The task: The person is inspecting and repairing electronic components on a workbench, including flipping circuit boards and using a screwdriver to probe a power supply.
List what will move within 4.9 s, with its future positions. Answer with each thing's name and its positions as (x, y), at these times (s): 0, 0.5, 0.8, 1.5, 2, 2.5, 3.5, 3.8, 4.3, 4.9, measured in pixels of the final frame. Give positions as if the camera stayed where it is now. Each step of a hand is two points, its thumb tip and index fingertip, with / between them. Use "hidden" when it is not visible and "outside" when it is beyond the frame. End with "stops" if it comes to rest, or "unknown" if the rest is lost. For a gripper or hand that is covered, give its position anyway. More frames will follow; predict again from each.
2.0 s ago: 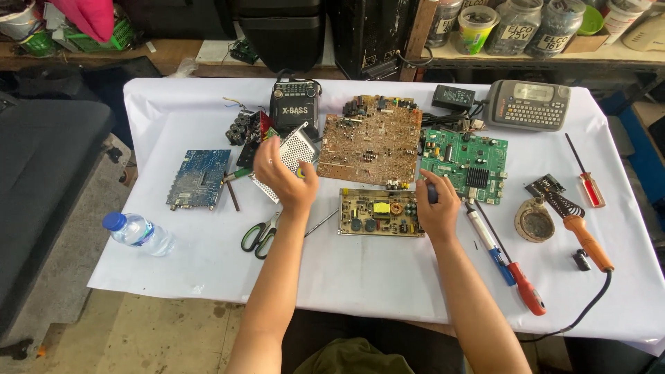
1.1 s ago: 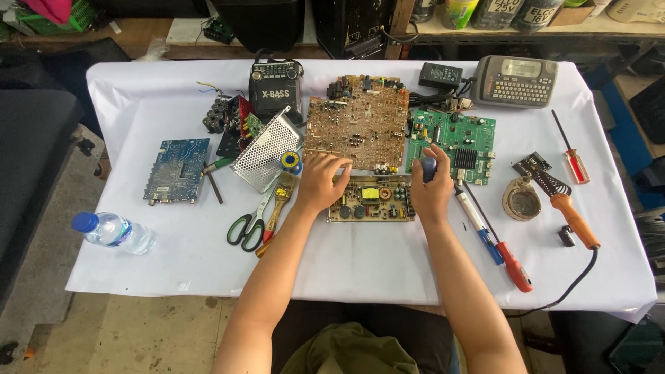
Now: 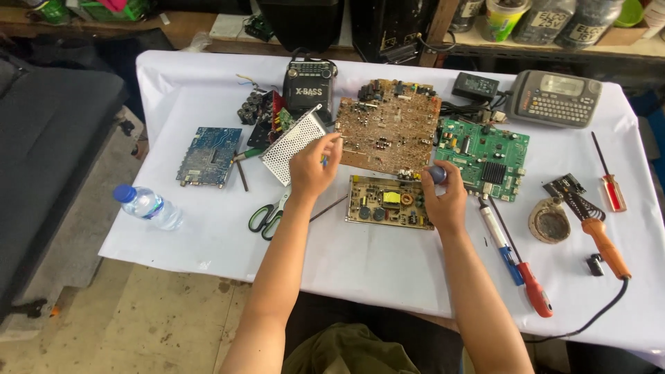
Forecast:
orange-handled screwdriver: (315, 216) (315, 216) (308, 247) (343, 203) (348, 148) stops
blue-handled screwdriver: (436, 176) (435, 176) (437, 175) (435, 177) (434, 175) (426, 178) (397, 186) stops
left hand: (341, 146)/(339, 138) (294, 248)/(279, 233) (292, 240)/(279, 236) (309, 172)/(302, 150) (355, 152)/(360, 136) (365, 168)/(363, 162) (361, 167)/(360, 151) stops
right hand: (424, 173)/(434, 163) (426, 173)/(436, 162) (430, 171)/(437, 162) (423, 173)/(432, 164) (423, 169)/(433, 164) (414, 175)/(421, 168) (387, 190)/(393, 180) (389, 188)/(395, 177) stops

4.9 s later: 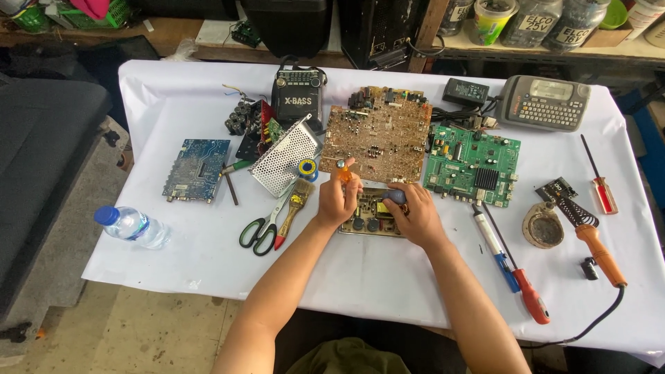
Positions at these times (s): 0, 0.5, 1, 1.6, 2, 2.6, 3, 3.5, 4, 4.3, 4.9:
power supply board with yellow transformer: (381, 212) (382, 214) (384, 221) (383, 227) (384, 230) (382, 223) stops
left hand: (355, 179)/(352, 162) (351, 178)/(346, 160) (358, 179)/(347, 161) (351, 177)/(342, 159) (358, 183)/(349, 164) (365, 186)/(350, 165) (364, 185)/(348, 166) (364, 180)/(356, 164) (349, 183)/(360, 186) stops

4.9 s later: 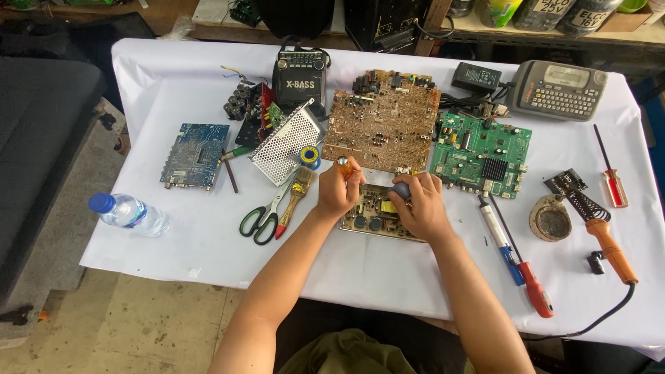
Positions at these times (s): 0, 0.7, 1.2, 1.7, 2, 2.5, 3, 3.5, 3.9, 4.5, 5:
orange-handled screwdriver: (346, 170) (347, 173) (348, 173) (348, 168) (351, 172) (351, 169) (348, 170) (351, 167) (350, 162) (355, 160) (359, 163)
blue-handled screwdriver: (400, 190) (401, 192) (398, 193) (398, 195) (400, 193) (399, 194) (415, 187) (411, 187) stops
left hand: (360, 169)/(360, 173) (359, 172)/(360, 174) (361, 173)/(360, 175) (360, 170)/(361, 174) (362, 173)/(365, 180) (360, 172)/(365, 181) (359, 173)/(362, 173) (363, 169)/(365, 171) (360, 166)/(364, 169) (367, 166)/(366, 170) (373, 169)/(369, 168)
right hand: (391, 192)/(396, 183) (391, 193)/(397, 187) (388, 196)/(393, 186) (390, 199)/(393, 189) (390, 198)/(394, 189) (389, 199)/(393, 189) (405, 190)/(411, 176) (397, 188)/(403, 177) (394, 190)/(405, 180) stops

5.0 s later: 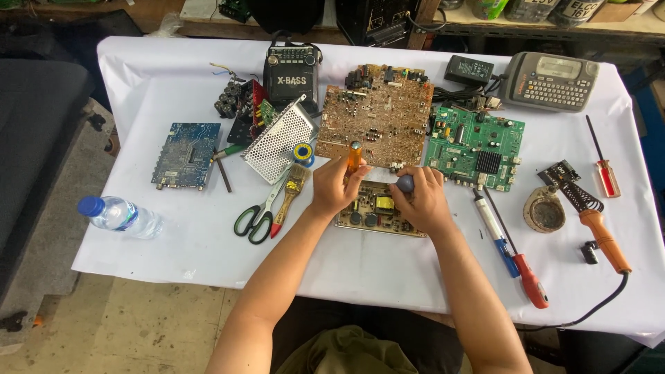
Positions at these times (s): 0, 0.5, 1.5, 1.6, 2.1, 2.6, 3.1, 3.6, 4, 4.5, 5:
blue-handled screwdriver: (404, 184) (403, 185) (405, 185) (401, 186) (396, 188) (404, 186) (404, 188) (400, 187) (402, 187) (389, 195) (391, 190)
right hand: (389, 185)/(401, 178) (389, 185)/(399, 177) (390, 187)/(400, 177) (388, 188)/(398, 178) (385, 190)/(392, 181) (389, 188)/(399, 179) (389, 188)/(398, 179) (388, 187)/(395, 179) (388, 187)/(397, 178) (378, 198)/(384, 184) (379, 191)/(388, 180)

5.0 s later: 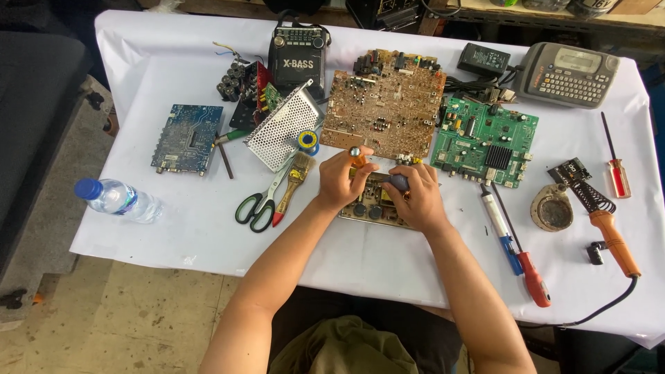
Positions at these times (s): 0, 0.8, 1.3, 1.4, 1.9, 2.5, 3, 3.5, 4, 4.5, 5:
orange-handled screwdriver: (359, 160) (362, 155) (363, 155) (363, 155) (342, 154) (341, 161) (342, 161) (348, 161) (347, 164) stops
left hand: (376, 163)/(372, 151) (374, 162)/(374, 151) (376, 163)/(374, 152) (375, 163)/(373, 152) (352, 161)/(333, 133) (356, 154)/(343, 139) (355, 155)/(343, 139) (365, 157)/(353, 137) (363, 162)/(348, 143) stops
right hand: (385, 183)/(394, 172) (380, 191)/(387, 179) stops

